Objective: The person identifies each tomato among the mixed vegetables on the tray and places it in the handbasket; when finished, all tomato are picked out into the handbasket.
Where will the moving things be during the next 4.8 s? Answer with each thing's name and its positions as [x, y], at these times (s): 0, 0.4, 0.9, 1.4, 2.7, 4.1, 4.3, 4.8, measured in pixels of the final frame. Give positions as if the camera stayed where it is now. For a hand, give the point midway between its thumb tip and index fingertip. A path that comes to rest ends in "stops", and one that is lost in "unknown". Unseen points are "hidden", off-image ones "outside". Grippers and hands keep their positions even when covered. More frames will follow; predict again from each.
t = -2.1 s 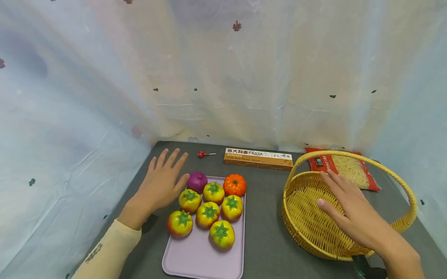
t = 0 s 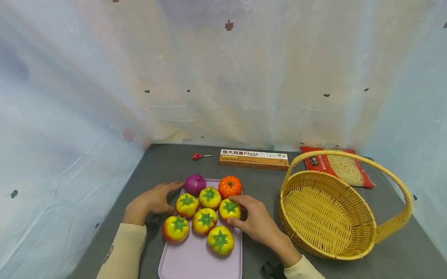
yellow-red tomato: [230, 210] [229, 210] [231, 210] [268, 214] [298, 207] [296, 213] stops
right hand: [225, 211] [224, 212] [227, 211] [266, 214] [297, 207] [253, 233] [239, 239] [219, 244]

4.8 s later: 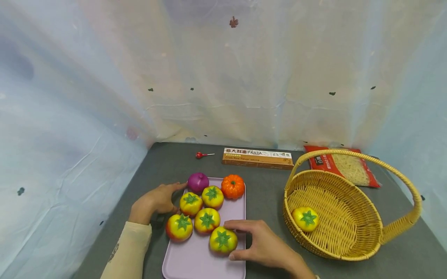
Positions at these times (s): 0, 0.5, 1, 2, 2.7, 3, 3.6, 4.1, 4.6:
yellow-red tomato: [223, 241] [227, 242] [289, 231] [310, 225] stops
right hand: [223, 243] [227, 242] [290, 228] [310, 223] [313, 216] [288, 217] [217, 221] [208, 221] [204, 226]

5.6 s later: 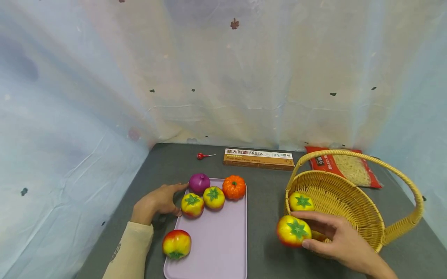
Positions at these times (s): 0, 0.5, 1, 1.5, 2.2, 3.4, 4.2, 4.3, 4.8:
yellow-red tomato: [293, 231] [351, 237] [337, 240] [325, 236] stops
yellow-red tomato: [177, 244] [177, 244] [177, 244] [177, 244] [177, 244] [172, 265] [220, 262] [221, 257] [223, 247]
right hand: [295, 227] [353, 231] [336, 232] [324, 230] [316, 227] [177, 262] [211, 259] [215, 252] [220, 242]

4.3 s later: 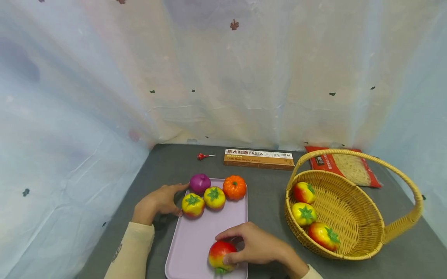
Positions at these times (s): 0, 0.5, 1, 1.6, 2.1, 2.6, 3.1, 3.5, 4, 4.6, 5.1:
yellow-red tomato: [223, 257] [225, 246] [223, 243] [255, 241] [343, 239] [352, 237] [329, 233] [324, 233] [323, 233] [321, 231] [317, 228]
right hand: [216, 252] [221, 241] [219, 246] [253, 239] [342, 233] [348, 233] [328, 229] [322, 231] [325, 230] [278, 207] [218, 202]

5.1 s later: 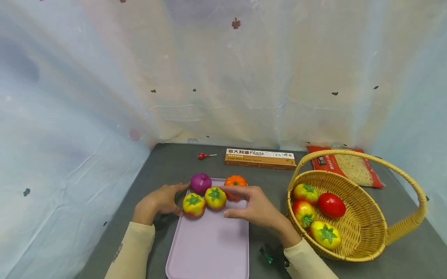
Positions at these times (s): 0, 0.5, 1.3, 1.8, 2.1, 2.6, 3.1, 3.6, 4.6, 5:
yellow-red tomato: [215, 198] [215, 204] [219, 211] [278, 223] [341, 231] [353, 241] [331, 235] [329, 238] stops
right hand: [219, 202] [210, 200] [214, 213] [277, 222] [337, 228] [350, 238] [330, 232] [332, 230] [240, 211] [203, 204]

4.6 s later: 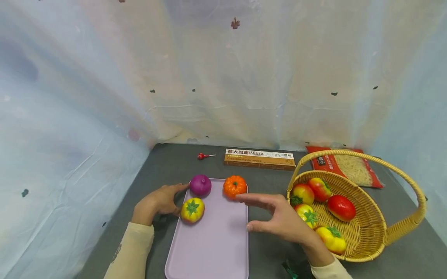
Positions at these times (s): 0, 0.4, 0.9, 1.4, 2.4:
yellow-red tomato: [193, 210] [193, 210] [192, 212] [192, 216] [302, 204]
right hand: [239, 211] [203, 205] [196, 210] [192, 214] [304, 203]

